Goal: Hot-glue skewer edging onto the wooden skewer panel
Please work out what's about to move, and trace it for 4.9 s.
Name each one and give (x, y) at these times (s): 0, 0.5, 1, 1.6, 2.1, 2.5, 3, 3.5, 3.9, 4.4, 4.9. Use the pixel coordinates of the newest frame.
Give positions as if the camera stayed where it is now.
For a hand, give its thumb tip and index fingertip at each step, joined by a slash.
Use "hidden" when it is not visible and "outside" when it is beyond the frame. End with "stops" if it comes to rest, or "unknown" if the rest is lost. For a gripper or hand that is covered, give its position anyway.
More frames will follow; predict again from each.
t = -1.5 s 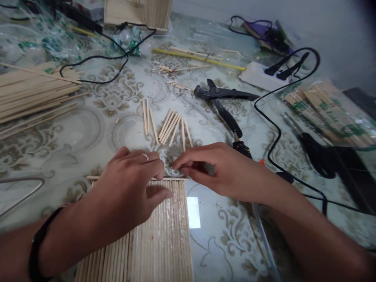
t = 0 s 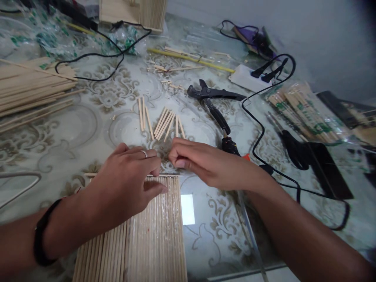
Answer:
wooden skewer panel: (134, 231) (134, 231) (133, 230) (134, 230) (134, 230) (134, 230) (134, 233) (133, 233) (132, 237) (131, 255) (135, 242)
wooden edging skewer: (133, 175) (133, 175) (132, 176) (133, 175) (133, 174) (133, 175) (133, 175) (132, 175) (133, 175) (136, 179) (145, 176)
left hand: (157, 184)/(153, 181) (158, 183)/(152, 180) (158, 183)/(152, 180) (160, 184)/(154, 179) (159, 184)/(153, 180) (158, 185)/(152, 181) (159, 185)/(154, 180) (159, 184)/(153, 180) (160, 187)/(150, 181) (150, 183)/(153, 175) (130, 183)/(136, 170)
right hand: (175, 161)/(179, 171) (202, 114)/(210, 133) (216, 116)/(220, 123) (167, 167)/(169, 180) (172, 156)/(178, 166) (170, 161)/(171, 169) (167, 167)/(167, 175) (179, 165)/(177, 170) (249, 118)/(252, 133) (203, 156)/(212, 170) (177, 182)/(183, 182)

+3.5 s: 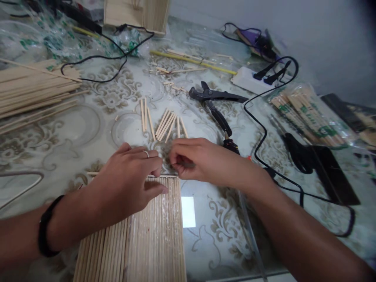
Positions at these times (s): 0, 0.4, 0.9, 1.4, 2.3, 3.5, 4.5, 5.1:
wooden skewer panel: (133, 232) (133, 235) (132, 253) (136, 241) (139, 222) (139, 217) (137, 218) (136, 220)
wooden edging skewer: (133, 175) (134, 175) (137, 178) (146, 176) (144, 176) (141, 175) (138, 176) (137, 176)
left hand: (160, 185)/(154, 180) (161, 187)/(151, 181) (151, 182)/(154, 175) (132, 182)/(138, 170) (141, 188)/(147, 178) (126, 180)/(139, 168) (106, 155)/(100, 165) (96, 152)/(96, 150)
right hand: (180, 166)/(178, 170) (249, 120)/(253, 135) (204, 157)/(212, 172) (178, 183)/(184, 182) (179, 183)/(183, 186) (221, 145)/(226, 167) (175, 188)/(179, 180) (176, 185)/(180, 182)

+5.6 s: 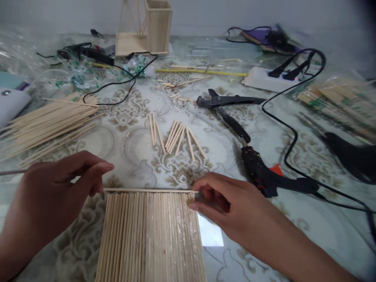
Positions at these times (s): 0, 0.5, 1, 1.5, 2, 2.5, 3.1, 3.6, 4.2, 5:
left hand: (101, 164)/(103, 177) (92, 150)/(78, 182) (106, 154)/(117, 154) (124, 163)/(128, 168) (102, 140)/(107, 144) (119, 149)/(123, 149) (134, 206)/(123, 193) (120, 203)/(105, 195) (122, 201)/(100, 198) (116, 205)/(101, 200)

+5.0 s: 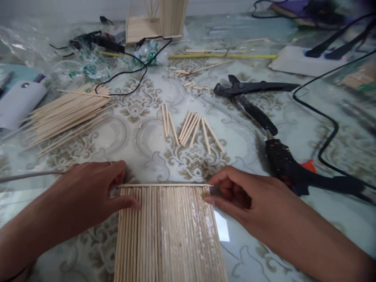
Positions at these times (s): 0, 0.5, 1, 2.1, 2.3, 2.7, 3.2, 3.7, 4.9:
wooden skewer panel: (168, 237) (168, 237) (171, 239) (176, 226) (174, 226) (174, 210) (163, 208) (162, 210) (159, 213)
wooden edging skewer: (164, 185) (164, 185) (162, 188) (169, 170) (168, 170) (181, 151) (181, 153) (175, 155) (178, 160)
left hand: (129, 194)/(114, 190) (131, 197)/(117, 191) (129, 197)/(103, 206) (147, 198)/(152, 168) (147, 195)/(153, 166) (138, 167)/(133, 132) (148, 175)/(130, 135) (144, 164)/(127, 131) (137, 160)/(123, 139)
right hand: (205, 193)/(210, 192) (207, 194)/(211, 191) (207, 192)/(208, 189) (208, 183)/(205, 157) (207, 187)/(200, 158) (232, 177)/(213, 154) (221, 191)/(204, 160) (218, 198)/(202, 163) (214, 196)/(199, 167)

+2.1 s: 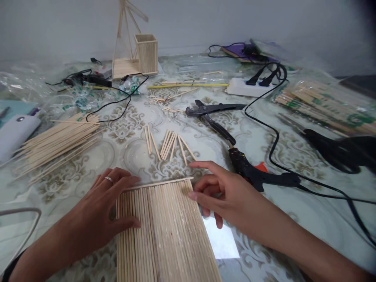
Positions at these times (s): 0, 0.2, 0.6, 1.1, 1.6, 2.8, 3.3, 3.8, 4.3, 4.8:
wooden skewer panel: (162, 237) (159, 236) (155, 219) (145, 218) (144, 220) (143, 223) (143, 225) (142, 222) stops
wooden edging skewer: (154, 184) (152, 184) (160, 167) (159, 169) (155, 171) (157, 174) (157, 175) (154, 174) (148, 167) (152, 171)
left hand: (136, 213)/(140, 184) (136, 210)/(140, 182) (125, 184)/(121, 154) (133, 190)/(119, 156) (128, 182)/(115, 154) (123, 178)/(112, 161) (122, 179)/(110, 164) (126, 180)/(111, 164) (120, 180)/(103, 160) (119, 180)/(106, 163)
right hand: (185, 192)/(184, 169) (181, 196)/(179, 171) (195, 184)/(185, 167) (189, 197)/(177, 173) (188, 203)/(175, 175) (188, 203)/(176, 179) (186, 203)/(173, 179) (184, 206)/(170, 176) (191, 190)/(189, 177) (188, 193)/(198, 186)

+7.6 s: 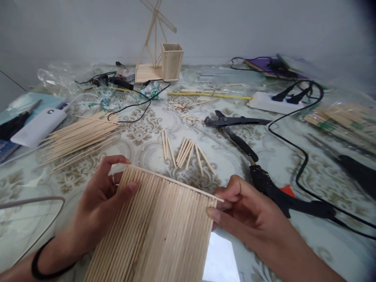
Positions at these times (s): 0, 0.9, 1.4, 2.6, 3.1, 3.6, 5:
right hand: (207, 207)/(227, 210) (208, 209)/(220, 207) (206, 214)/(218, 203) (210, 202)/(213, 205) (211, 203)/(215, 207) stops

